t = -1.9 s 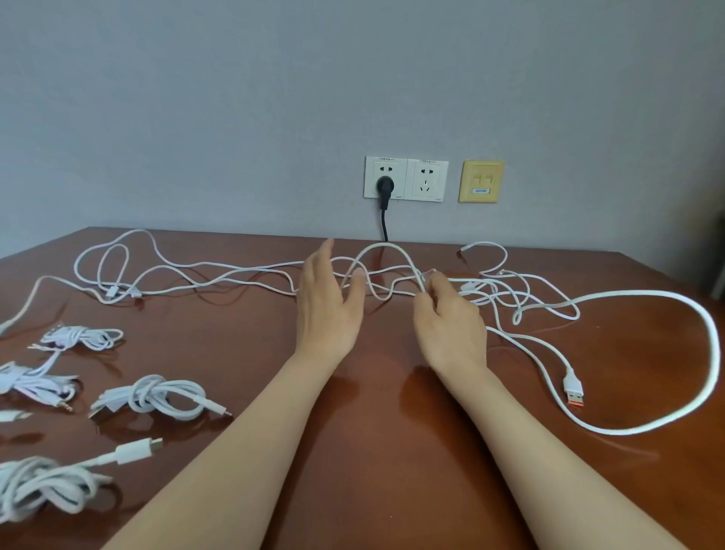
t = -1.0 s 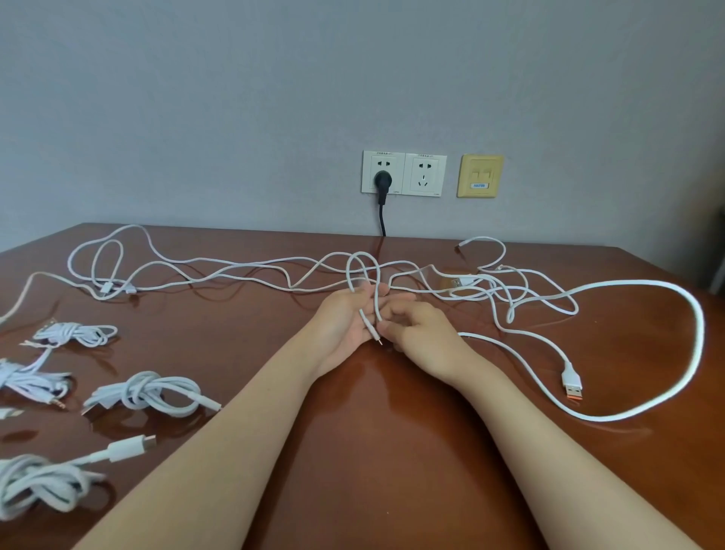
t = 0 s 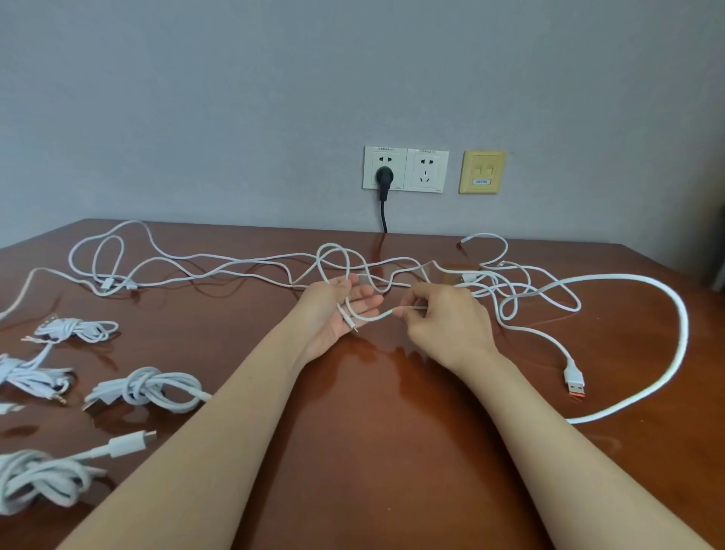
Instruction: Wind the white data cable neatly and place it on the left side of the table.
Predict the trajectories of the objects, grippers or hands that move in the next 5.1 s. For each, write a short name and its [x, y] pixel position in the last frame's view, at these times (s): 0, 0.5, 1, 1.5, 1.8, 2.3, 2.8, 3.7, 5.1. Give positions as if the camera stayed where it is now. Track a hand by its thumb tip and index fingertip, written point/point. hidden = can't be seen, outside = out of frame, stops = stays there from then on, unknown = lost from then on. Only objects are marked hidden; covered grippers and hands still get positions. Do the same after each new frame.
white data cable: [368, 316] [371, 318] [380, 301] [404, 323] [390, 318] [402, 310] [368, 292] stops
left hand: [351, 281]/[363, 279] [349, 294]/[360, 286] [377, 300]/[383, 305] [420, 271]/[412, 331] [426, 330]/[432, 344] [416, 298]/[422, 327] [373, 273]/[387, 290] [373, 274]/[382, 287] [370, 300]/[377, 307]
right hand: [396, 302]/[399, 305] [387, 306]/[386, 304] [388, 292]/[399, 301] [412, 287]/[398, 291] [398, 296]/[394, 303] [400, 272]/[399, 294] [409, 286]/[405, 287] [376, 304]/[384, 315] [354, 310]/[371, 300]

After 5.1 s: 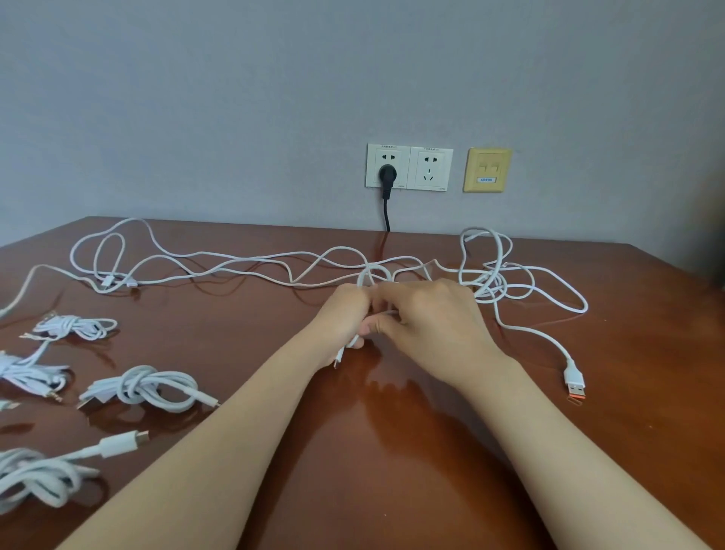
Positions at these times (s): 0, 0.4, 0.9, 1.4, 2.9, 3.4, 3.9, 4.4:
white data cable: [368, 295] [389, 313] [404, 315] [392, 299] [374, 288] [377, 286] [357, 291] [330, 295]
left hand: [371, 300]/[377, 307] [400, 262]/[411, 330] [435, 352]/[413, 357] [415, 308]/[391, 330] [384, 273]/[388, 303] [389, 274]/[392, 298] [366, 265]/[376, 283] [326, 240]/[341, 268]
right hand: [353, 310]/[371, 299] [366, 313]/[390, 310] [389, 328]/[417, 332] [416, 276]/[428, 291] [386, 304]/[389, 317] [382, 302]/[381, 324] [377, 305]/[375, 320] [392, 307]/[404, 320]

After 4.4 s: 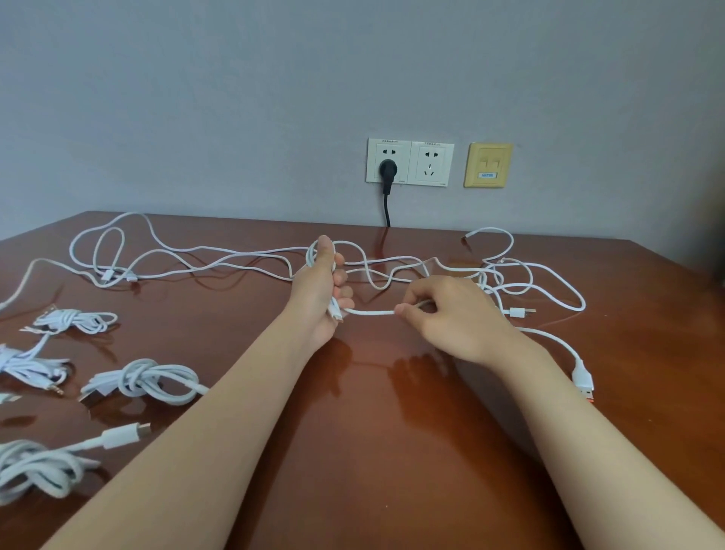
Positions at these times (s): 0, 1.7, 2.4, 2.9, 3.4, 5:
white data cable: [331, 289] [399, 297] [392, 289] [387, 283] [376, 286] [402, 326]
left hand: [326, 234]/[341, 263] [417, 319]/[409, 321] [404, 286]/[394, 318] [400, 273]/[392, 309] [395, 258]/[405, 280] [453, 315]/[445, 332]
right hand: [393, 301]/[405, 314] [389, 301]/[418, 312] [433, 279]/[440, 296] [426, 262]/[426, 279] [403, 262]/[404, 312] [420, 259]/[436, 306]

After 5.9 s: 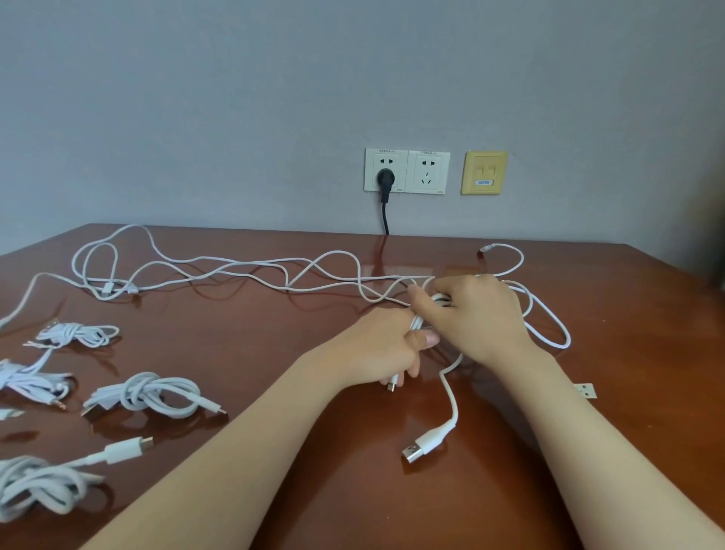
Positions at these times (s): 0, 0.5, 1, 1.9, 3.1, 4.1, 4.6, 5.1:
white data cable: [417, 323] [425, 328] [406, 297] [409, 270] [393, 295] [411, 266] [384, 264] [414, 309]
right hand: [409, 282]/[426, 309] [433, 280]/[465, 312] [433, 271]/[452, 310] [415, 284]/[414, 312] [382, 305]/[398, 327] [417, 282]/[416, 308] [389, 286]/[399, 304] [406, 278]/[403, 284]

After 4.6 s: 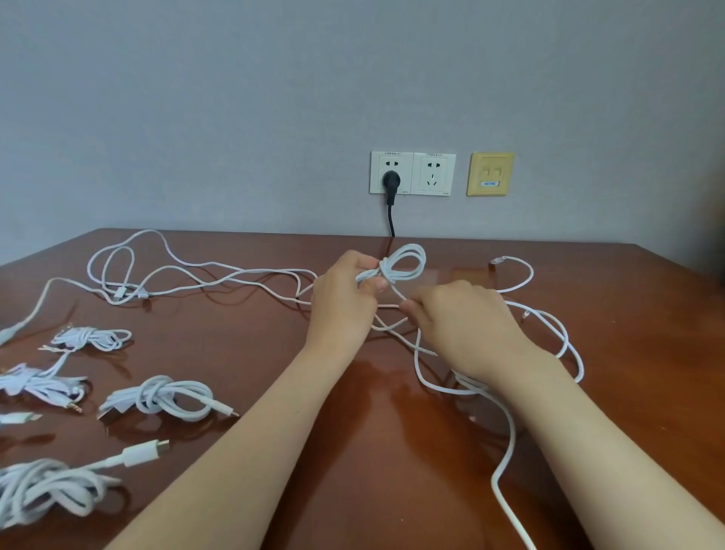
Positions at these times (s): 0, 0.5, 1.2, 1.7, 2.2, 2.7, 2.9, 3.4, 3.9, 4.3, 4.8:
white data cable: [393, 266] [423, 311] [448, 280] [393, 252] [412, 288] [411, 303] [413, 317] [405, 315] stops
left hand: [382, 274]/[384, 267] [402, 309]/[410, 309] [422, 298]/[421, 281] [382, 272]/[382, 257] [415, 304]/[400, 286] [422, 325]/[417, 291] [409, 291]/[427, 283] [405, 278]/[413, 287] [401, 277]/[412, 283] [396, 280]/[403, 285] [397, 280]/[408, 278]
right hand: [398, 289]/[409, 306] [415, 280]/[412, 286] [440, 286]/[436, 282] [401, 275]/[398, 271] [429, 272]/[425, 297] [403, 287]/[404, 296] [405, 287]/[411, 306] [398, 291]/[413, 313] [397, 295]/[389, 284] [391, 292]/[407, 282] [399, 291]/[402, 292]

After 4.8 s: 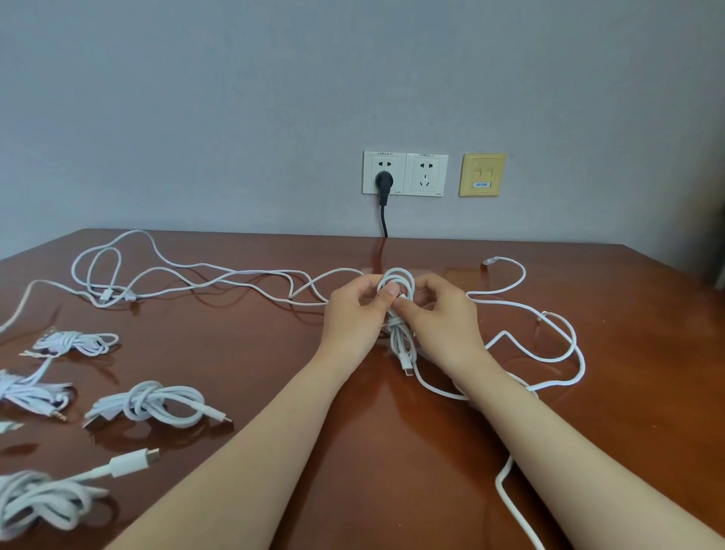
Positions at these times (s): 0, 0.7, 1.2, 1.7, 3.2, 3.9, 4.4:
white data cable: [398, 318] [393, 310] [393, 312] [396, 314] [398, 302] [293, 320] [224, 355]
left hand: [392, 282]/[403, 280] [382, 293]/[392, 276] [383, 295]/[391, 280] [398, 279]/[392, 279] [373, 298]/[399, 261] [269, 327]/[295, 300] [189, 361]/[224, 336]
right hand: [393, 292]/[397, 294] [390, 293]/[390, 293] [388, 293]/[396, 294] [391, 304]/[391, 288] [384, 303]/[398, 285] [340, 348]/[334, 343] [354, 362]/[343, 371]

